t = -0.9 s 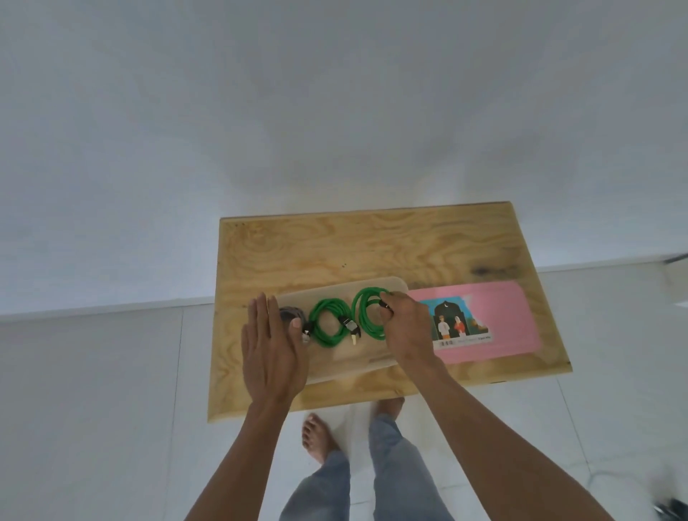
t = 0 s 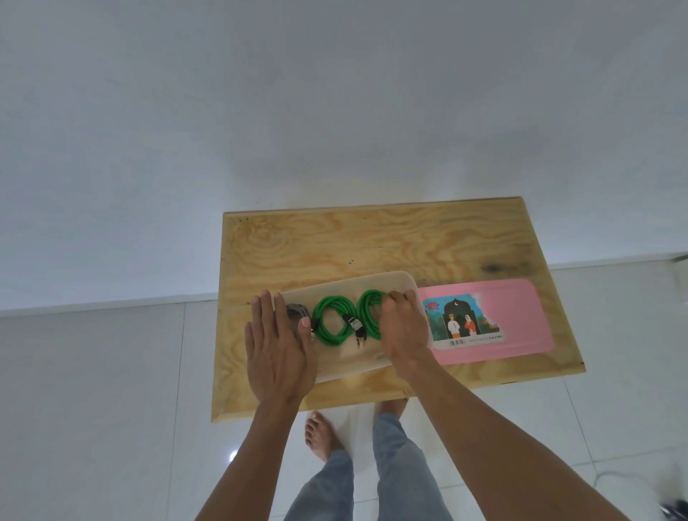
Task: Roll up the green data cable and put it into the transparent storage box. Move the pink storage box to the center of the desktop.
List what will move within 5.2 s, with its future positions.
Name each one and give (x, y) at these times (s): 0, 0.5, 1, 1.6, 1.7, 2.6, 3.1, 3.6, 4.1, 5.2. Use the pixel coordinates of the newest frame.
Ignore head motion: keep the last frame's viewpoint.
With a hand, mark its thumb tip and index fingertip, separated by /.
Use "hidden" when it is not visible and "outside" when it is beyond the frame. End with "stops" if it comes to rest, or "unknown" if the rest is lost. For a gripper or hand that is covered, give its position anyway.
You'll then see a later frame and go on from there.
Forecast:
coiled green data cable: (372, 313) (375, 312) (393, 322) (393, 322) (393, 322) (393, 322) (393, 322) hidden hidden hidden
pink box lid with picture sticker: (486, 320) (486, 320) (486, 320) (486, 320) (486, 320) (494, 311) (525, 312) (508, 291) (356, 322) (344, 325)
left hand: (300, 319)/(273, 297) (300, 319)/(274, 296) (298, 308)/(274, 282) (408, 270)/(372, 245) (452, 268)/(418, 245) (483, 324)/(436, 293) (512, 313)/(461, 287) (483, 277)/(429, 248) (338, 321)/(265, 300) (323, 330)/(269, 304)
right hand: (388, 322)/(387, 303) (393, 307)/(388, 293) (410, 302)/(412, 277) (514, 284)/(513, 259) (543, 283)/(542, 260) (520, 323)/(541, 291) (554, 314)/(566, 294) (550, 275)/(558, 260) (398, 313)/(425, 278) (390, 318)/(415, 286)

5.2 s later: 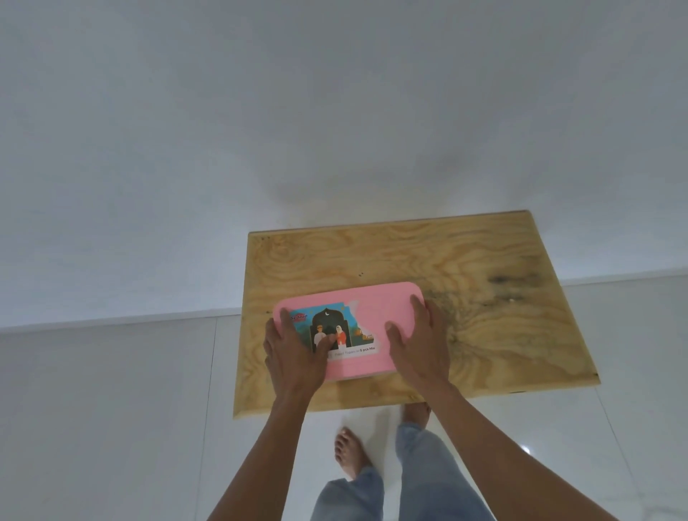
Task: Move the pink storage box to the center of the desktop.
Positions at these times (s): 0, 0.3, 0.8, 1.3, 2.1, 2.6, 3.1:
pink box lid with picture sticker: (350, 330) (351, 329) (354, 330) (353, 335) (349, 242) stops
left hand: (332, 335)/(284, 311) (332, 334)/(284, 309) (330, 332)/(287, 302) (338, 339)/(299, 311) (331, 245)/(305, 229) (329, 235)/(303, 216) (325, 234)/(300, 213)
right hand: (392, 324)/(417, 295) (392, 322)/(417, 293) (386, 327)/(406, 295) (384, 333)/(405, 305) (376, 237)/(395, 219) (378, 231)/(392, 214) (380, 233)/(391, 208)

